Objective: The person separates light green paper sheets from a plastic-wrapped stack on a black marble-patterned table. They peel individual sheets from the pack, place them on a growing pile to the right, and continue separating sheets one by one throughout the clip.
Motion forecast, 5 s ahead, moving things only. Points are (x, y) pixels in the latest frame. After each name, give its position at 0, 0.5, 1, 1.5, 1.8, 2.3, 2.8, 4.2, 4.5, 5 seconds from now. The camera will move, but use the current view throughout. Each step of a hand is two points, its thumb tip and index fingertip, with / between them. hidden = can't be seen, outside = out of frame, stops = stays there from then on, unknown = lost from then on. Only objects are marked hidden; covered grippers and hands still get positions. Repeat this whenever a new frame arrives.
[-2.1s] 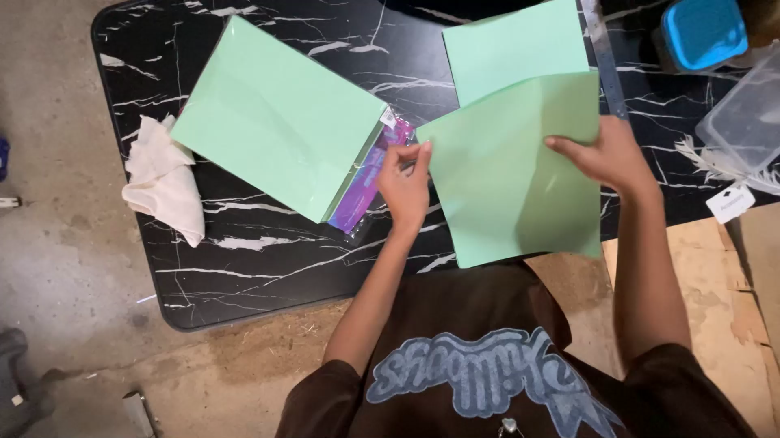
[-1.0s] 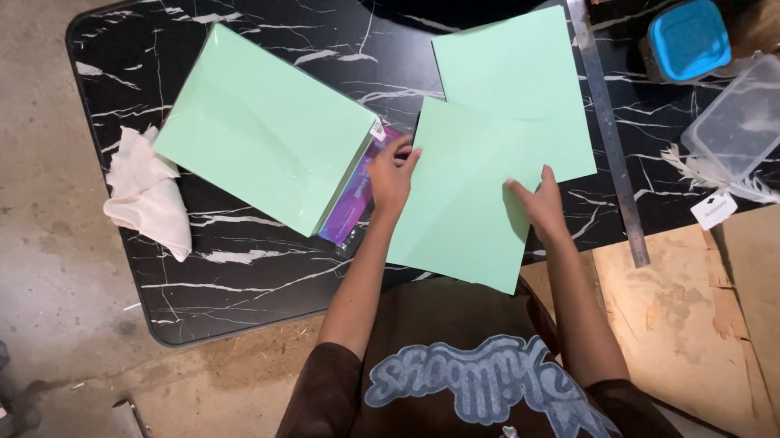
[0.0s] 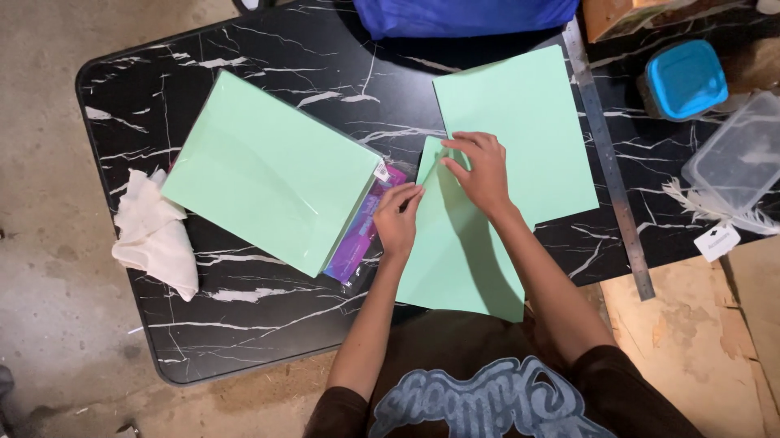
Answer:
left hand: (420, 192)/(417, 185) (416, 187)/(414, 183) (413, 177)/(409, 173) (419, 180)/(413, 175) (418, 181)/(416, 176) (427, 185)/(410, 169) (418, 180)/(412, 173) (418, 176)/(417, 182) stops
right hand: (445, 163)/(445, 145) (454, 164)/(450, 157) (466, 183)/(464, 178) (467, 185)/(464, 180) (463, 179)/(462, 171) (464, 195)/(456, 182) (462, 186)/(454, 176) (460, 184)/(462, 160) (458, 181)/(459, 168) (460, 182)/(459, 168)

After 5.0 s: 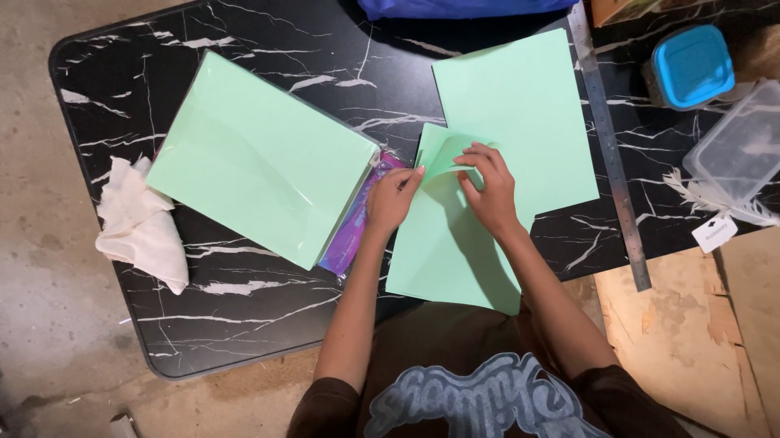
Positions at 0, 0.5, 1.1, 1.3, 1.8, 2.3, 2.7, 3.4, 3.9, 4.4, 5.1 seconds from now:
left hand: (423, 170)/(419, 177) (422, 166)/(416, 180) (429, 167)/(420, 175) (431, 169)/(421, 175) (437, 177)/(426, 179) (430, 170)/(423, 176) (425, 177)/(420, 172) (427, 173)/(407, 160) (417, 175)/(416, 164) (428, 176)/(416, 174) (420, 179)/(424, 168)
right hand: (461, 174)/(459, 161) (473, 170)/(468, 162) (472, 167)/(469, 161) (473, 168)/(470, 152) (468, 164)/(463, 148) (475, 172)/(470, 159) (480, 178)/(470, 168) (483, 189)/(476, 178) (458, 169)/(449, 133) (479, 189)/(472, 176) (466, 172)/(458, 161)

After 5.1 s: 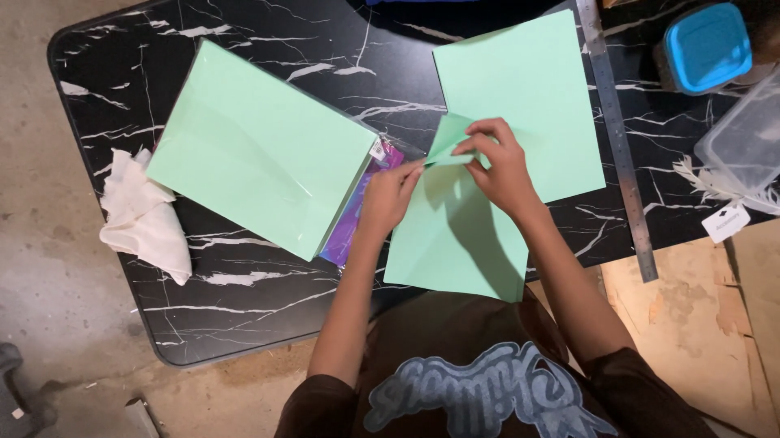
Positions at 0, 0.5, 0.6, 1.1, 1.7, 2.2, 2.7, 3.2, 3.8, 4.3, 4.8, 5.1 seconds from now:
left hand: (420, 170)/(424, 159) (421, 160)/(412, 165) (420, 164)/(416, 167) (427, 158)/(417, 160) (431, 167)/(424, 161) (428, 161)/(421, 159) (419, 165)/(413, 153) (434, 164)/(414, 153) (423, 173)/(430, 161) (438, 157)/(434, 157) (443, 166)/(440, 154) (434, 157)/(430, 152)
right hand: (467, 162)/(459, 151) (476, 171)/(471, 157) (467, 161)/(464, 136) (479, 174)/(474, 163) (470, 159)/(471, 150) (492, 175)/(487, 164) (478, 176)/(472, 162) (474, 178)/(472, 168) (460, 162)/(456, 144) (486, 175)/(480, 158) (477, 171)/(477, 161) (487, 177)/(481, 165)

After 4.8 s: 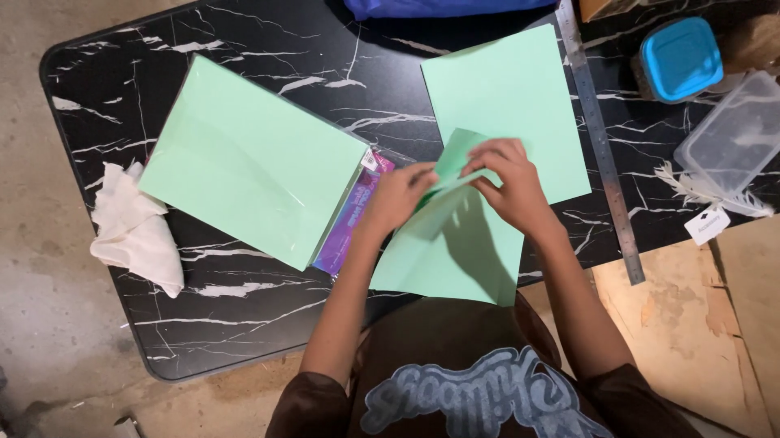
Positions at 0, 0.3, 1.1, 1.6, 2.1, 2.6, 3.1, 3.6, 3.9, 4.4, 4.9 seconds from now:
left hand: (436, 177)/(433, 165) (427, 168)/(423, 163) (433, 167)/(422, 166) (428, 178)/(435, 163) (430, 166)/(427, 160) (438, 176)/(437, 162) (432, 171)/(438, 160) (423, 180)/(440, 156) (426, 180)/(440, 158) (453, 187)/(440, 158) (430, 166)/(430, 164)
right hand: (469, 182)/(469, 172) (480, 188)/(473, 176) (481, 191)/(474, 181) (459, 175)/(457, 164) (471, 191)/(465, 164) (462, 177)/(465, 165) (472, 181)/(472, 154) (468, 183)/(458, 168) (476, 183)/(462, 169) (485, 188)/(482, 180) (471, 181)/(475, 158)

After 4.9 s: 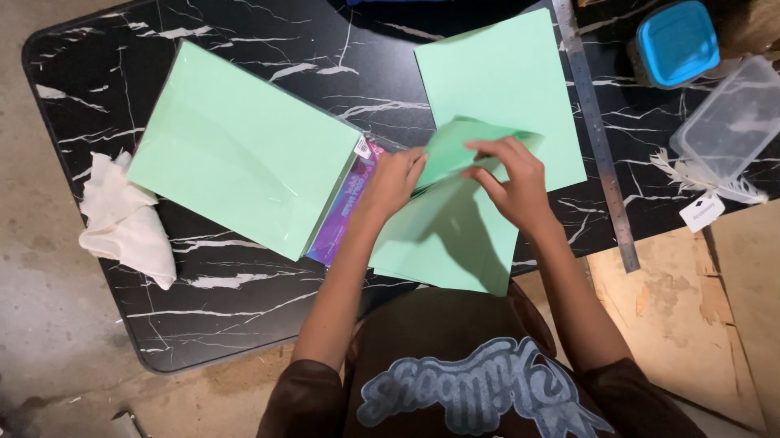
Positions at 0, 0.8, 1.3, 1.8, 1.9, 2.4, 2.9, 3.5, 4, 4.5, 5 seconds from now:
left hand: (425, 157)/(426, 155) (423, 154)/(420, 128) (434, 169)/(431, 128) (425, 154)/(424, 135) (423, 160)/(426, 133) (430, 172)/(425, 139) (422, 165)/(415, 125) (419, 179)/(429, 139) (443, 161)/(434, 143) (416, 171)/(431, 123) (429, 187)/(444, 159)
right hand: (466, 171)/(469, 148) (475, 177)/(479, 167) (456, 166)/(463, 155) (476, 177)/(474, 164) (472, 173)/(472, 161) (468, 186)/(470, 175) (464, 177)/(466, 146) (457, 174)/(448, 124) (480, 185)/(472, 174) (454, 172)/(448, 132) (469, 171)/(471, 159)

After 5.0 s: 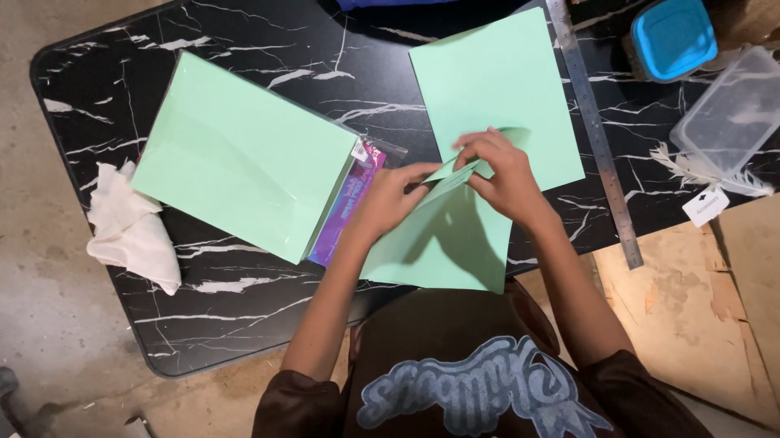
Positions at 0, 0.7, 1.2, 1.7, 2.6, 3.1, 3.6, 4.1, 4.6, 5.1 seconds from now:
stack of light green paper sheets: (447, 214) (500, 214) (483, 193) (493, 223) (436, 268) (437, 234) (459, 188) (443, 208) (456, 193) (495, 146)
left hand: (426, 191)/(441, 163) (434, 218)/(433, 205) (426, 206)/(419, 186) (421, 246)/(397, 221) (354, 271)/(320, 227) (366, 239)/(338, 211) (390, 233)/(383, 222) (390, 239)/(385, 228) (398, 228)/(392, 213) (377, 201)/(381, 184)
right hand: (465, 174)/(467, 162) (539, 210)/(600, 146) (521, 209)/(536, 190) (490, 233)/(499, 217) (521, 277)/(518, 225) (485, 260)/(499, 211) (456, 224)/(459, 216) (453, 236)/(455, 219) (454, 230)/(456, 218) (489, 208)/(489, 198)

